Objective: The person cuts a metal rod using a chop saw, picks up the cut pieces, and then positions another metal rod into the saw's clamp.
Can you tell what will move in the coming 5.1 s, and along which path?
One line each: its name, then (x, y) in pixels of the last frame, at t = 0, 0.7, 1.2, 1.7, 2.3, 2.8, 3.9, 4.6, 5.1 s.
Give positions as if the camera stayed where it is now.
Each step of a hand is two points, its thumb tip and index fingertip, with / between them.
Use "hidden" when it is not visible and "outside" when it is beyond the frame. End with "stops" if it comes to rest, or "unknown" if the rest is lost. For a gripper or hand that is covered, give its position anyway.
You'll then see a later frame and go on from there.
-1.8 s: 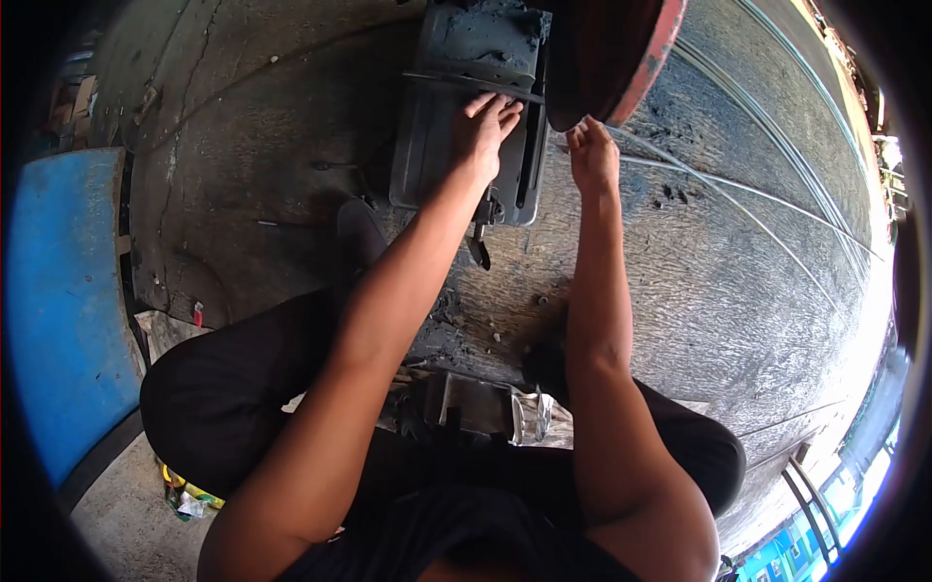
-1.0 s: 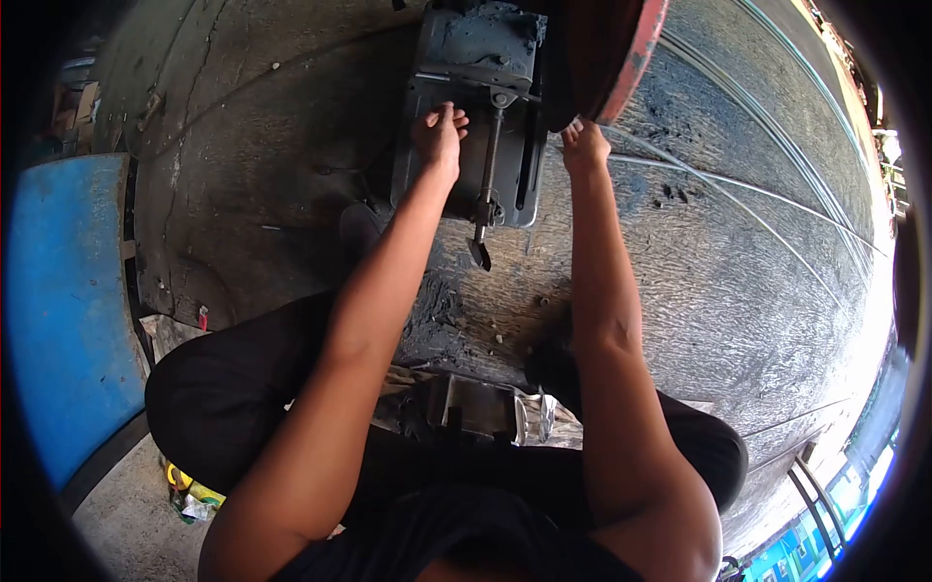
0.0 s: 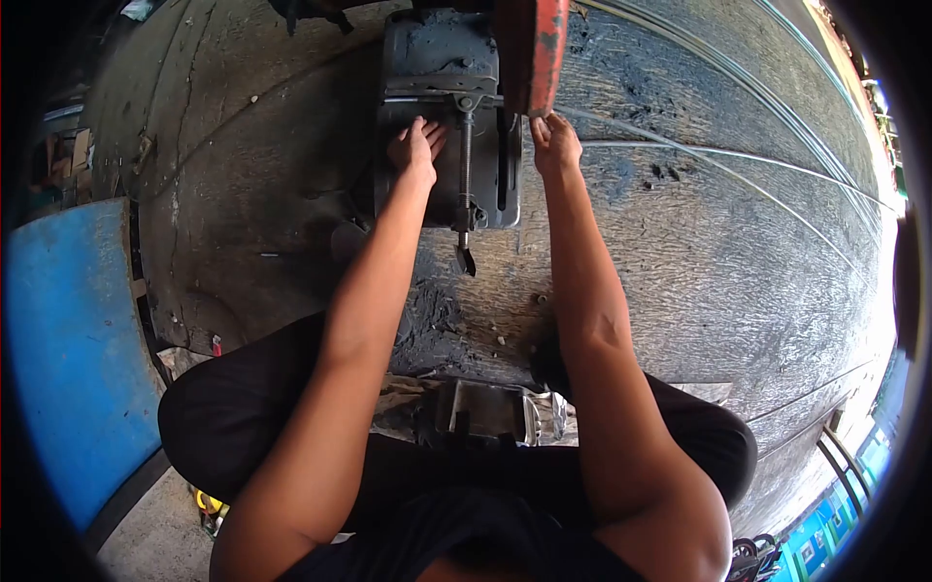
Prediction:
long thin metal rod: (600, 119) (597, 120) (601, 119) (605, 120) (608, 119) (604, 118) (616, 123) stops
left hand: (420, 118)/(425, 119) (415, 135)/(410, 130) stops
right hand: (549, 113)/(554, 113) (543, 112)/(544, 113) (545, 115)/(547, 113) (586, 126)/(580, 121) (575, 112)/(569, 113) (563, 112)/(555, 110) (572, 113)/(566, 112) (594, 110)/(588, 111) (567, 120)/(567, 117)

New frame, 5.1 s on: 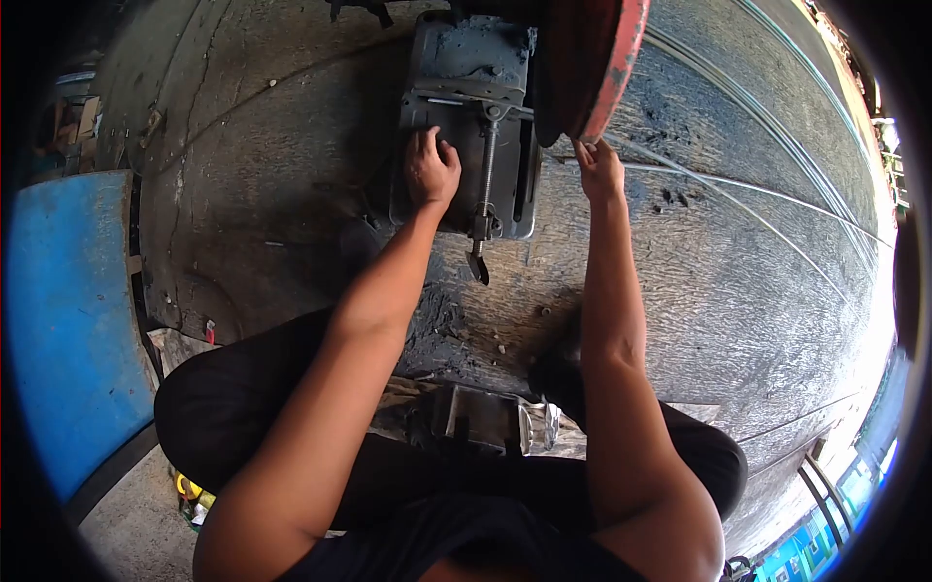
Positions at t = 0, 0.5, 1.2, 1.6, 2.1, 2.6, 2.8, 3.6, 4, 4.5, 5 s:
long thin metal rod: hidden hidden hidden hidden (651, 153) (646, 152) (647, 152) (623, 141) (612, 136) stops
right hand: (589, 139)/(588, 136) (574, 139)/(579, 136) (580, 133)/(582, 129) (581, 130)/(583, 130) (571, 130)/(569, 128) (639, 140)/(624, 143) (651, 145)/(640, 145) (600, 126)/(592, 132) (576, 120)/(570, 125) (575, 130)/(568, 131) (573, 130)/(566, 130)

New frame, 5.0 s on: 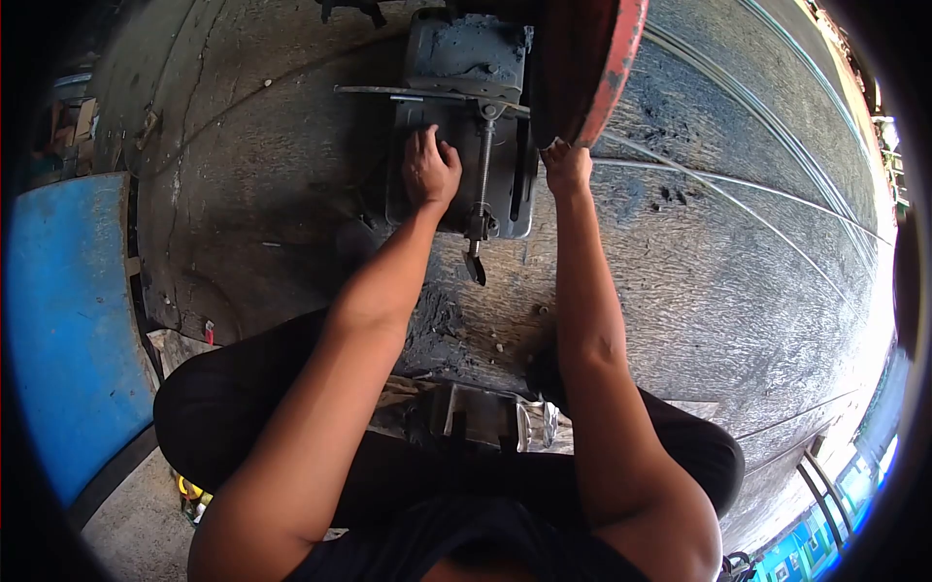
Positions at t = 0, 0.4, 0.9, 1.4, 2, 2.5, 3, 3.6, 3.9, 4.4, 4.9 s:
long thin metal rod: (632, 144) (631, 144) (630, 144) (626, 144) (620, 151) (622, 148) (628, 147) (630, 152) (642, 154) (633, 150) (613, 143)
long thin metal rod: (612, 135) (612, 135) (612, 135) (612, 135) (612, 135) (612, 135) (623, 142) (629, 148) (641, 151) (634, 148) (624, 144)
left hand: (445, 143)/(437, 128) (444, 143)/(437, 127) (444, 143)/(437, 128) (444, 143)/(436, 128) (418, 136)/(411, 127) (374, 99)/(385, 101) (395, 104)/(388, 106) (411, 125)/(386, 127) (408, 127)/(386, 128) (411, 115)/(407, 115) (443, 98)/(439, 102)
right hand: (571, 128)/(563, 128) (564, 127)/(559, 127) (551, 124)/(550, 123) (542, 125)/(539, 124) (523, 131)/(537, 127) (540, 137)/(541, 128) (579, 129)/(583, 126) (608, 126)/(601, 129) (606, 123)/(609, 130) (555, 130)/(563, 114) (569, 112)/(571, 104)

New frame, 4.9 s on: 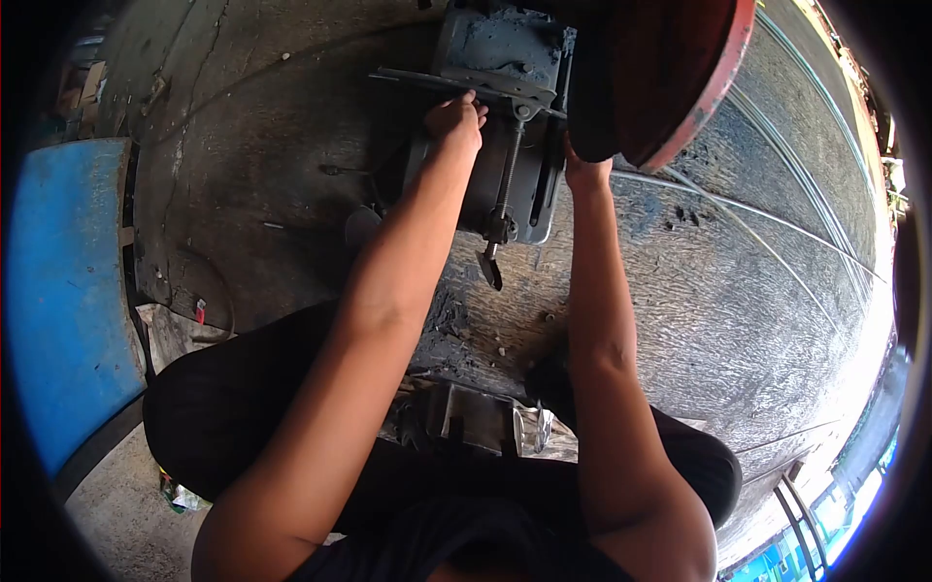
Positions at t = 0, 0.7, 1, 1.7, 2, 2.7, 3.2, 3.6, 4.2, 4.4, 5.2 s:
long thin metal rod: (676, 173) (667, 171) (656, 162) (664, 166) (662, 166) (658, 162) (657, 162) (656, 162) (651, 159) (650, 160) (658, 163)
long thin metal rod: (670, 169) (664, 166) (662, 162) stops
left hand: (474, 92)/(469, 96) (486, 96)/(479, 103) (422, 89)/(420, 97) (389, 91)/(372, 80) (386, 90)/(369, 78) (363, 85)/(336, 79) (367, 81)/(340, 83) (372, 81)/(340, 77) (374, 79)/(346, 74) (374, 79)/(346, 73) (324, 133)/(328, 141)
right hand: (601, 123)/(602, 115) (578, 132)/(580, 120) (589, 122)/(590, 124) (584, 124)/(581, 124) (582, 124)/(580, 123) (582, 127)/(579, 125) (582, 127)/(579, 126) (581, 126)/(579, 127) (579, 131)/(576, 130) (571, 134)/(574, 130) (582, 129)/(580, 127)

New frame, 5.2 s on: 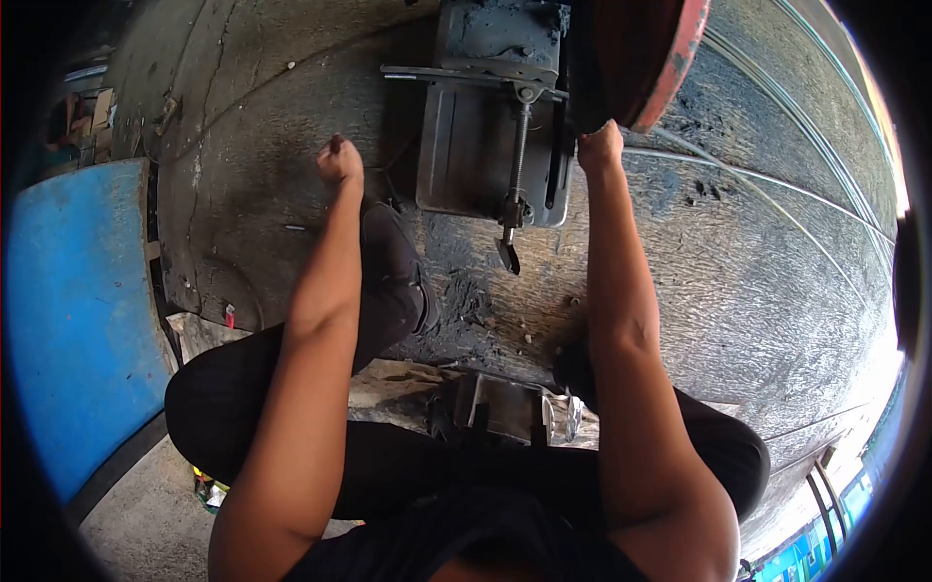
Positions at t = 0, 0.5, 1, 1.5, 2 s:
left hand: (335, 135)/(340, 142) (391, 110)/(395, 111) (390, 106)/(401, 107) (402, 107)/(414, 111) (404, 110)/(415, 113)
right hand: (590, 107)/(588, 105) (599, 102)/(585, 104) stops

